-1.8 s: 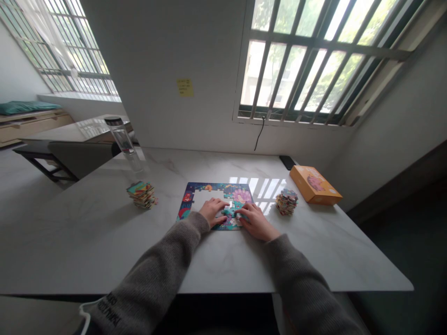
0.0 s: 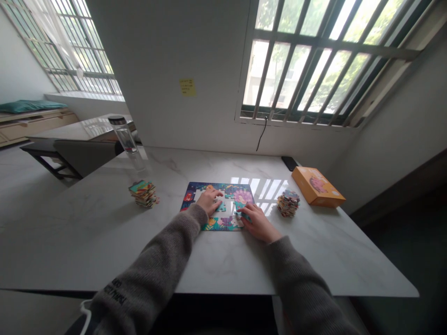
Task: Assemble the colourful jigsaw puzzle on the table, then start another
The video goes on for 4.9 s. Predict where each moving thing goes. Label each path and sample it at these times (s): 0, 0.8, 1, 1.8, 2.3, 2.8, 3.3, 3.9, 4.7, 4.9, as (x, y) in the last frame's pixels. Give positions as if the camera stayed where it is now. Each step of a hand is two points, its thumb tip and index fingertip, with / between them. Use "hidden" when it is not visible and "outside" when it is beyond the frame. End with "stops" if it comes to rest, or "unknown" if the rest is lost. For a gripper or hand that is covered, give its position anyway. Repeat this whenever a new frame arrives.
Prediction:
teal patterned jigsaw piece: (221, 199) (228, 199) (228, 201) (230, 200) (230, 199) (230, 199) (230, 199) (230, 199) hidden hidden
red and blue jigsaw piece: hidden hidden hidden hidden hidden hidden (289, 194) (295, 199) (251, 199) (237, 198)
left hand: (221, 201)/(223, 197) (228, 206)/(231, 199) (229, 206)/(232, 203) (229, 208)/(234, 206) (219, 204)/(222, 204) (222, 210)/(228, 205) (222, 208)/(227, 206) (224, 208)/(228, 206) (238, 207)/(238, 200) (235, 201)/(235, 198)
right hand: (242, 217)/(237, 212) (243, 217)/(237, 213) (243, 217)/(237, 212) (243, 217)/(237, 213) (243, 214)/(237, 211) (237, 213)/(230, 207) (259, 205)/(252, 197) (290, 200)/(289, 197) (257, 198)/(255, 198) (245, 204)/(245, 203)

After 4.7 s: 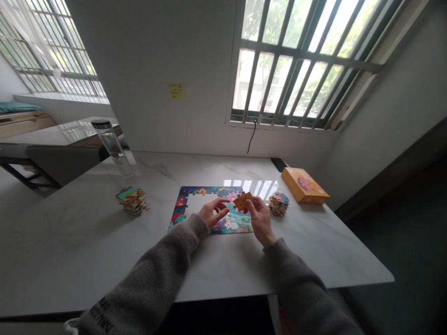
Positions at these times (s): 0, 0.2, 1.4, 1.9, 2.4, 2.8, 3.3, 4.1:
red and blue jigsaw piece: (242, 201) (229, 201) (225, 206) (226, 208) (224, 209) (225, 210) (222, 208) (204, 204)
navy and orange jigsaw piece: (279, 198) (279, 198) (282, 199) (249, 204) (228, 204) (228, 205) (226, 204) (206, 200)
dark green jigsaw piece: hidden hidden hidden (278, 199) (278, 199) (277, 200) (254, 198) (213, 205)
left hand: (230, 210)/(230, 202) (227, 204)/(227, 202) (225, 205)/(224, 196) (229, 207)/(225, 200) (229, 209)/(225, 200) (230, 208)/(226, 199) (228, 207)/(223, 198) (213, 207)/(208, 196)
right hand: (247, 200)/(246, 200) (237, 207)/(236, 205) (287, 202)/(286, 200) (251, 203)/(251, 203) (244, 217)/(230, 209) (280, 205)/(277, 196) (260, 199)/(256, 196) (219, 209)/(220, 193)

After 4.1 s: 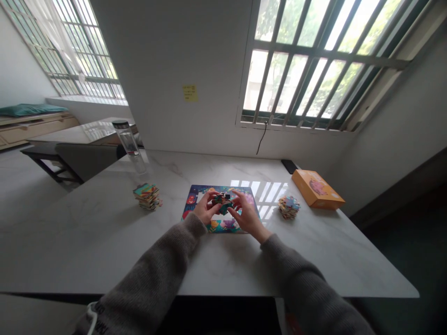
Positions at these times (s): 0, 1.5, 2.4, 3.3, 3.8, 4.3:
red and blue jigsaw piece: (216, 202) (189, 202) stops
navy and orange jigsaw piece: (218, 198) (187, 199) stops
dark green jigsaw piece: (226, 204) (229, 205) (221, 210) (224, 211) (224, 214) (224, 216)
left hand: (224, 205)/(219, 195) (186, 199)/(186, 195) (221, 206)/(219, 199) (221, 217)/(225, 204) (219, 220)/(224, 213) (219, 219)/(223, 216)
right hand: (230, 208)/(231, 192) (234, 203)/(232, 201) (227, 210)/(230, 212) (230, 210)/(229, 206) (231, 212)/(226, 210) (230, 216)/(225, 216)

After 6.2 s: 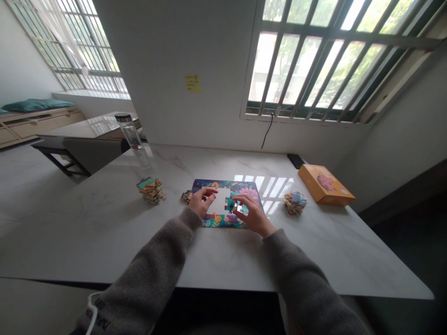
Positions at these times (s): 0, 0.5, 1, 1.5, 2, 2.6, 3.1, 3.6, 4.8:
dark green jigsaw piece: (230, 203) (222, 205) (220, 204) (241, 198) (245, 212) (245, 209) (240, 207) (235, 200) (224, 207)
left hand: (215, 195)/(217, 193) (208, 204)/(212, 201) (218, 205)/(217, 199) (209, 202)/(212, 200) (213, 208)/(217, 207) (220, 214)/(225, 215) (220, 215)/(225, 216) (216, 208)/(221, 207) (220, 219)/(225, 216)
right hand: (235, 210)/(232, 200) (227, 211)/(223, 208) (225, 212)/(222, 197) (246, 203)/(244, 199) (240, 214)/(239, 210) (244, 211)/(239, 205) (242, 215)/(236, 204) (238, 199)/(235, 194) (229, 203)/(222, 198)

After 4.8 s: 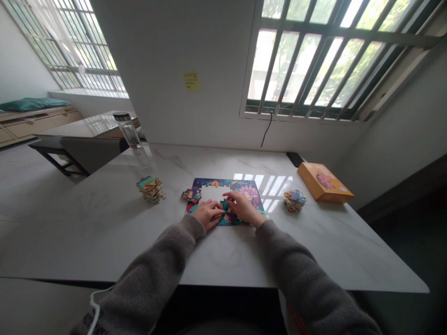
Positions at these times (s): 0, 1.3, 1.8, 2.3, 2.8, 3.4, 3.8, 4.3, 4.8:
navy and orange jigsaw piece: (190, 194) (190, 194) (189, 194) (189, 194) (203, 193) (227, 227) (227, 227) (227, 230) (236, 209)
left hand: (220, 217)/(226, 214) (219, 218)/(227, 216) (191, 198)/(190, 192) (190, 198)/(190, 195) (199, 198)/(194, 199) (214, 202)/(213, 204) (215, 205)/(217, 206) (214, 205)/(217, 206) (223, 210)/(223, 207)
right hand: (230, 202)/(222, 196) (238, 214)/(229, 215) (236, 214)/(229, 214) (234, 216)/(230, 215) (236, 207)/(230, 205) (231, 210)/(226, 205) (226, 234)/(226, 226) (227, 239)/(222, 227) (238, 204)/(240, 203)

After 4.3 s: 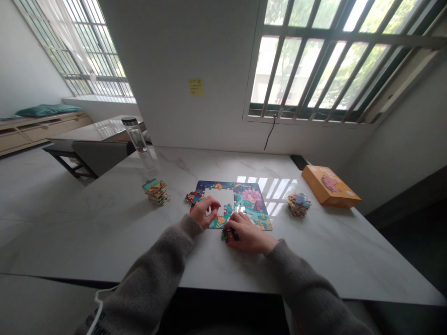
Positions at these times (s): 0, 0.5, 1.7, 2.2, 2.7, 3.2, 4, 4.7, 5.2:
navy and orange jigsaw piece: (230, 234) (239, 212) (232, 209) (232, 211) (232, 214) (221, 218) (226, 202) (227, 193) (226, 193)
left hand: (217, 208)/(220, 209) (226, 213)/(226, 210) (227, 217)/(227, 202) (228, 219)/(228, 207) (227, 220)/(230, 211) (221, 222)/(224, 217) (225, 205)/(230, 203) (227, 195)/(229, 191) (226, 195)/(230, 193)
right hand: (230, 243)/(225, 230) (241, 207)/(243, 207) (243, 210)/(240, 200) (236, 220)/(234, 207) (235, 221)/(234, 211) (242, 219)/(238, 217) (242, 222)/(239, 223) stops

